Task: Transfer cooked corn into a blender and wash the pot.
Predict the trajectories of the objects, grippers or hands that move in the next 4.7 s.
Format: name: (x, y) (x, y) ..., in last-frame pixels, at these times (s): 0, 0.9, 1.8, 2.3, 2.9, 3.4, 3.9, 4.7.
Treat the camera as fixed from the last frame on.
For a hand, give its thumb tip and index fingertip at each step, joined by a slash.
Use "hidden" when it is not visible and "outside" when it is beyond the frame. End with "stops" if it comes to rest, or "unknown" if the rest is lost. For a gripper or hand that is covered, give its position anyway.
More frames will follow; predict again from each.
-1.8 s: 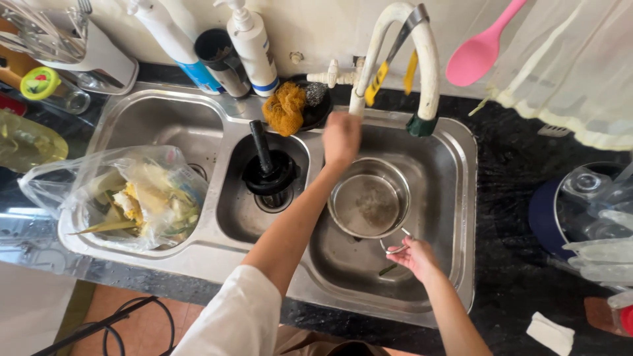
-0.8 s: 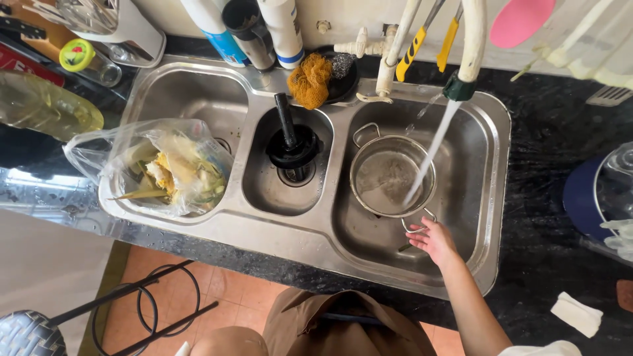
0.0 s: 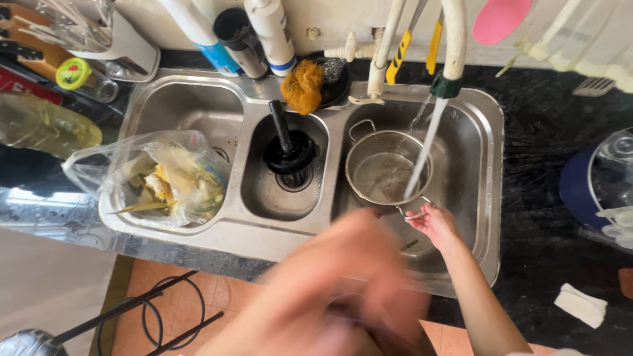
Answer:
steel pot with two handles: (389, 169) (397, 147) (403, 190) (403, 190) (403, 190) (390, 197) (389, 200) (386, 201)
wooden-handled knife: hidden (385, 196) (380, 216) (443, 209) (443, 199) (431, 191) (431, 203) (423, 221)
left hand: (370, 309)/(396, 288) (389, 211)/(384, 209) (354, 217)/(351, 219) (423, 182)/(425, 184) (404, 262)/(406, 254) (379, 255)/(370, 250) stops
right hand: (428, 203)/(422, 210) (441, 171)/(432, 177) (414, 215)/(405, 190) (457, 226)/(466, 215) (446, 201)/(458, 201) (441, 194)/(445, 196) (444, 197)/(446, 200) (438, 205)/(443, 211)

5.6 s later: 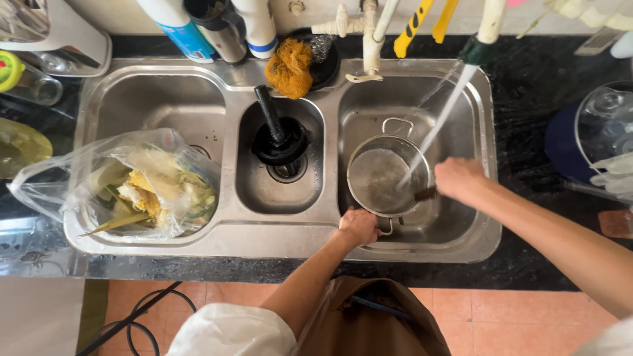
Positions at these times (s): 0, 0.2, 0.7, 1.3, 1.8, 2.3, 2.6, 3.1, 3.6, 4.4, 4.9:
steel pot with two handles: (388, 176) (389, 176) (390, 180) (398, 159) stops
wooden-handled knife: (426, 194) (418, 147) (419, 149) (434, 198) (452, 210) (406, 190) (398, 175) (397, 168) (391, 158) (322, 196) (124, 130)
white tap handle: (364, 77) (364, 77) (364, 77) (364, 77) (364, 77) (364, 77) (364, 77) (364, 77) (364, 77) (356, 60) (389, 68)
left hand: (379, 235)/(368, 232) (378, 233)/(368, 231) (380, 238)/(370, 235) (364, 183)/(342, 166) (381, 166)/(381, 143) (383, 171)/(385, 176) (409, 175)/(414, 182) (399, 166)/(406, 168) (389, 157)/(397, 158) (328, 204)/(319, 204) (131, 145)/(140, 127)
right hand: (447, 176)/(449, 178) (432, 137)/(435, 145) (437, 146)/(444, 153) (450, 210)/(448, 217) (469, 227)/(462, 233) (422, 199)/(413, 206) (414, 202)/(415, 188) (414, 176)/(417, 168) (408, 155)/(405, 157) (334, 87)/(343, 60) (341, 156)/(341, 148)

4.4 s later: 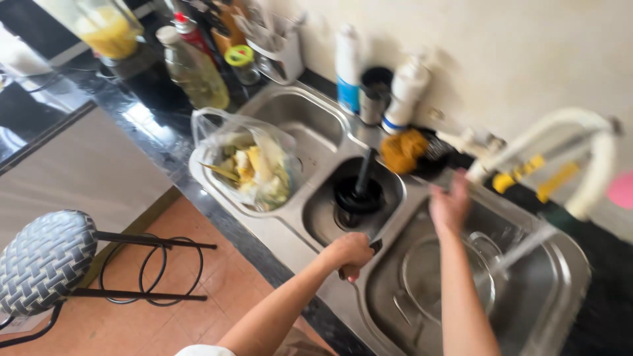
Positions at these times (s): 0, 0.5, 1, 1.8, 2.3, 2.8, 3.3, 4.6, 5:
steel pot with two handles: (445, 277) (445, 277) (445, 277) (445, 277) (445, 277) (456, 284) (466, 282) (470, 279) (476, 281)
wooden-handled knife: (364, 255) (284, 115) outside (287, 1) (287, 1) hidden hidden hidden hidden
orange mesh scrubber: (404, 150) (404, 150) (404, 150) (412, 154) (457, 277) (495, 300) hidden (497, 243) (441, 299)
white tap handle: (465, 181) (497, 194) stops
left hand: (363, 265)/(355, 260) (278, 126)/(291, 120) outside (279, 92)/(283, 84) (365, 255)/(370, 247) (423, 310)/(408, 263) (425, 301)/(418, 253) (432, 298)/(427, 264) (432, 298)/(432, 266)
right hand: (433, 187)/(454, 174) (399, 240)/(403, 234) (373, 256)/(379, 251) (403, 166)/(424, 155) (470, 294)/(483, 291) (482, 306)/(507, 302) (442, 251)/(439, 236) (494, 271)/(485, 253) (444, 295)/(439, 289)

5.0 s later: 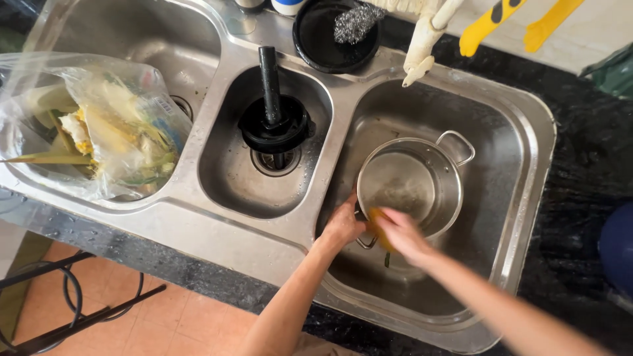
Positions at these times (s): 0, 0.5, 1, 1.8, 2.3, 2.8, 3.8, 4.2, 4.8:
steel pot with two handles: (409, 189) (406, 186) (408, 188) (410, 188) (411, 186) (411, 185) (421, 179) stops
orange mesh scrubber: (379, 225) (416, 137) (415, 226) (462, 183) (447, 208) (439, 210) (372, 158) (370, 157) (384, 218)
right hand: (381, 219)/(374, 212) (419, 137)/(410, 132) (429, 221)/(434, 219) (452, 200)/(446, 176) (448, 230)/(446, 227) (446, 224)/(452, 228) (367, 152)/(377, 151) (361, 154)/(373, 153) (401, 219)/(406, 225)

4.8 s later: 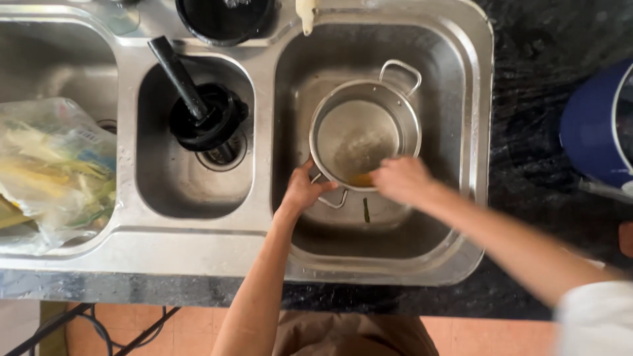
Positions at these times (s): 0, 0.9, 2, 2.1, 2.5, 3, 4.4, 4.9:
steel pot with two handles: (365, 135) (373, 141) (375, 142) (378, 145) (367, 160) stops
orange mesh scrubber: (364, 179) (403, 174) (418, 196) (400, 219) (312, 155) (196, 206) (239, 37) (239, 37)
left hand: (336, 185)/(320, 154) (344, 192)/(324, 158) (350, 191)/(329, 156) (351, 191)/(332, 159) (327, 195)/(305, 167) (182, 207)/(184, 181) outside (118, 6)/outside
right hand: (376, 177)/(384, 180) (403, 186)/(407, 181) (402, 178)/(420, 194) (382, 187)/(392, 204) (296, 159)/(314, 145) (202, 228)/(186, 184) (272, 163)/(272, 152) (269, 178)/(268, 169)

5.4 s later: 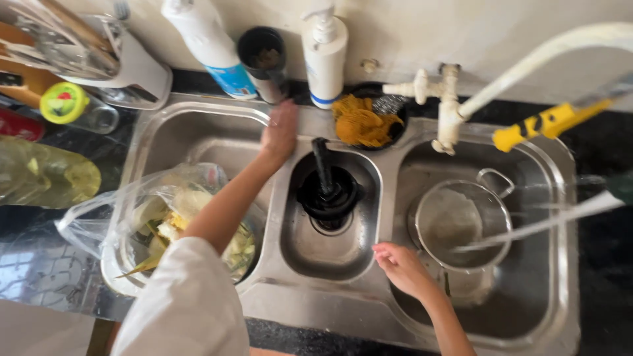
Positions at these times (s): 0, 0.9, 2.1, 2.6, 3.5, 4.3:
steel pot with two handles: (462, 225) (462, 225) (494, 235) (512, 239) (523, 253) (504, 254)
left hand: (289, 131)/(292, 108) (470, 198)/(475, 204) (385, 302)/(389, 282) (412, 287)/(417, 273) (450, 184)/(429, 145) (444, 201)/(448, 215)
right hand: (381, 258)/(374, 248) (495, 241)/(491, 225) (501, 213)/(503, 221) (570, 208)/(559, 220) (565, 226)/(553, 238) (468, 271)/(470, 254)

